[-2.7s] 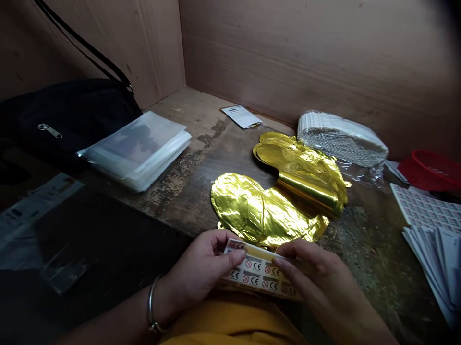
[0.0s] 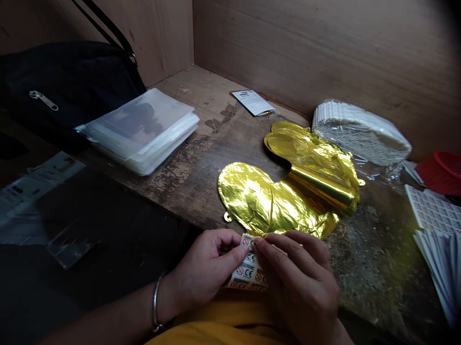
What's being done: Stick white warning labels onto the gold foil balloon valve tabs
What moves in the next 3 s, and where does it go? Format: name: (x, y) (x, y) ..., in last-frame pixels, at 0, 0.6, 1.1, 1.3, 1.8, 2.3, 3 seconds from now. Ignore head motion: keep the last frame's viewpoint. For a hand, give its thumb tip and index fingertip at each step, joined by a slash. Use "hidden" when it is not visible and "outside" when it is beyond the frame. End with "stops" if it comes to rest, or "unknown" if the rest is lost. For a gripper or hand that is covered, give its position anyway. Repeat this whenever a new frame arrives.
sheet of white warning labels: (252, 268) (276, 285) (274, 292) stops
small white warning label: (249, 243) (302, 240) (261, 228) (262, 227) (257, 229) stops
left hand: (255, 247)/(255, 258) (247, 261)/(252, 262) (236, 257)/(240, 262) (235, 256)/(241, 261) (239, 256)/(240, 261) (239, 256)/(240, 261) (243, 258)/(239, 260)
right hand: (267, 248)/(259, 244) (292, 240)/(291, 243) (267, 225)/(269, 233) (266, 224)/(267, 231) (261, 227)/(264, 234) (261, 227)/(264, 235) (275, 214)/(284, 220)

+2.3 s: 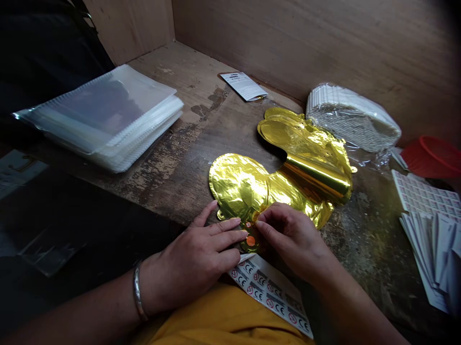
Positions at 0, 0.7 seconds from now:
right hand: (257, 222)/(260, 231) (271, 207)/(280, 213)

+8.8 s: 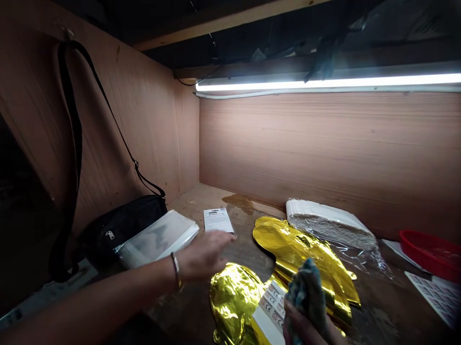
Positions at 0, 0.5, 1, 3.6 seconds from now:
packaged letter C balloon: (218, 221) (219, 217) (224, 203) (230, 269)
left hand: (232, 267)/(239, 246) (225, 233)/(224, 227) (203, 202)/(204, 204) (206, 256)/(223, 250)

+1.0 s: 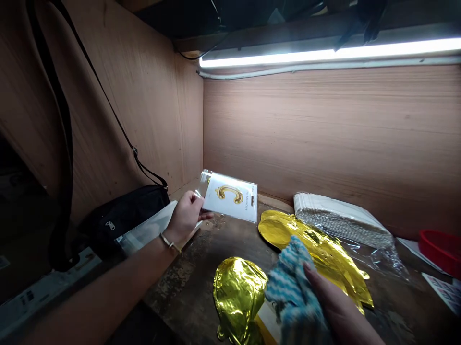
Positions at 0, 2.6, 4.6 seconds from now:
packaged letter C balloon: (229, 196) (236, 269) (230, 279)
blue striped cloth: (295, 292) (285, 293) (287, 272)
left hand: (206, 194)/(207, 196) (209, 253)/(228, 247) (225, 272)/(230, 250)
right hand: (300, 262)/(281, 272) (271, 251)/(264, 245) (285, 248)/(277, 238)

